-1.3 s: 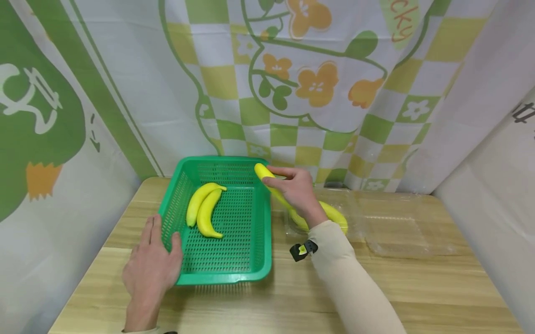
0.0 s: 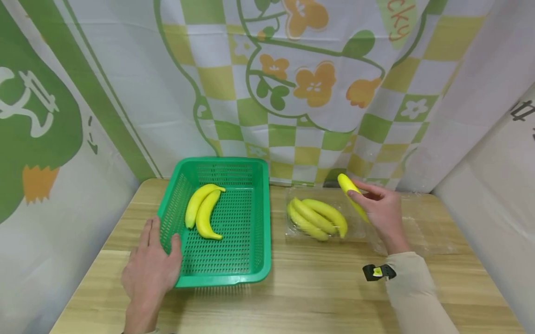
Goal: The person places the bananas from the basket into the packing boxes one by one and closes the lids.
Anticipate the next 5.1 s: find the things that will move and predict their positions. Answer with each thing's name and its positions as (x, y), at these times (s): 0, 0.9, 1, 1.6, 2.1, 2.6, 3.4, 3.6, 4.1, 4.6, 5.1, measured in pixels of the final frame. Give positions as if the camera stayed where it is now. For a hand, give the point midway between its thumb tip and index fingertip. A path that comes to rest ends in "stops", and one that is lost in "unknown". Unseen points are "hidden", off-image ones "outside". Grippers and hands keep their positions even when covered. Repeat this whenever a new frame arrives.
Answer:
yellow banana: (353, 198) (384, 216) (382, 218) (377, 223) (378, 224) (379, 228) (387, 241) stops
right hand: (340, 186) (371, 203) (369, 205) (363, 214) (363, 217) (363, 222) (365, 212) (363, 205) (347, 191) (326, 183) (302, 176)

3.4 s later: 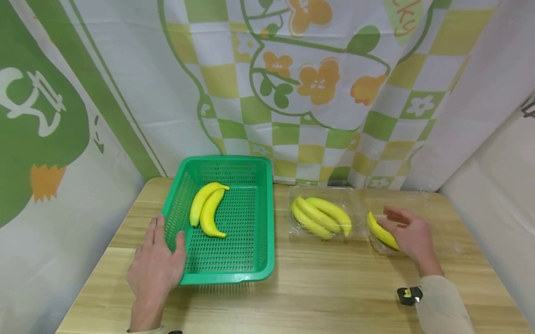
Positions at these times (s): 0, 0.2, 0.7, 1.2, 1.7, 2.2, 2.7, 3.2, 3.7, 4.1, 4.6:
right hand: (370, 211) (367, 204) (351, 190) (330, 182) (305, 174) (279, 170) (256, 168) (232, 165) (214, 168) (207, 172) (203, 175)

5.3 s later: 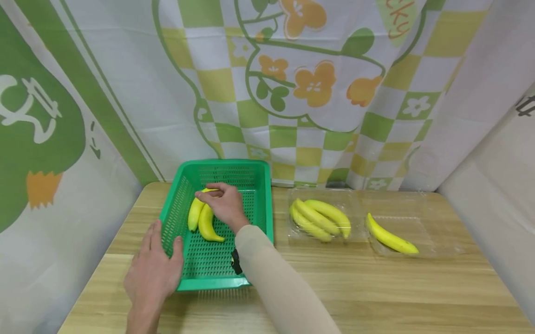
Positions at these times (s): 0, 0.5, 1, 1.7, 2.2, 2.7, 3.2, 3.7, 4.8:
yellow banana: (205, 220) (205, 220) (205, 220) (205, 220) (207, 218) (207, 216) (206, 211) (206, 206) (205, 200)
right hand: (195, 189) (197, 195) (197, 201) (204, 202) (200, 204) (201, 205) (199, 199) (196, 194) (195, 187)

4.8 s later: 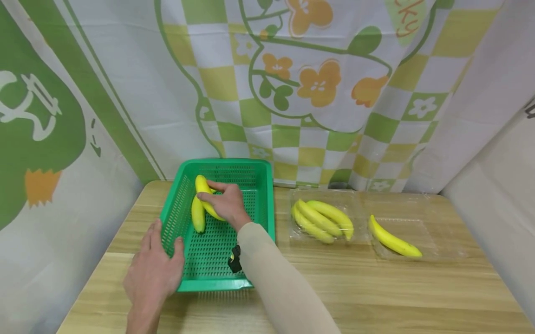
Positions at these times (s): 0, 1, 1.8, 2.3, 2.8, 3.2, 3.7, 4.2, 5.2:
yellow banana: (206, 199) (212, 194) (229, 186) (252, 181) (297, 187) (343, 203) (381, 208) (397, 221) (399, 232)
right hand: (196, 187) (202, 181) (215, 172) (238, 168) (283, 177) (325, 191) (361, 195) (380, 209) (375, 212)

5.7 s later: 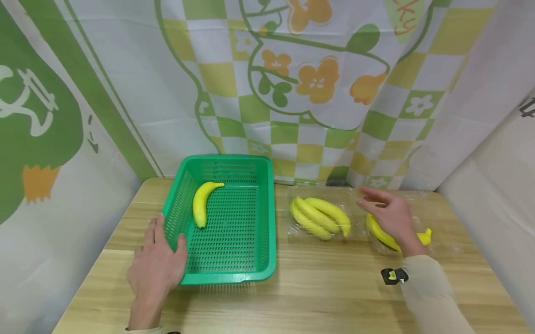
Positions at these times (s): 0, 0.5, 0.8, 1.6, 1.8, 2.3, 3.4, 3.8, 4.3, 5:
right hand: (350, 194) (314, 181) (289, 174) (236, 159) (226, 157) (203, 161) (197, 191) (196, 194) (191, 197) (194, 193)

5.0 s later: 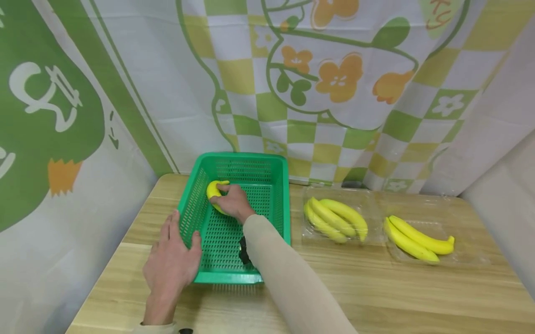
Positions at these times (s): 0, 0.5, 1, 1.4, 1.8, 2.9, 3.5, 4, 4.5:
yellow banana: (214, 194) (213, 187) (215, 180) (216, 175) (216, 174) (217, 172) (217, 172) (223, 169) (240, 160)
right hand: (208, 191) (207, 183) (208, 178) (210, 173) (209, 173) (211, 171) (211, 171) (217, 168) (234, 160)

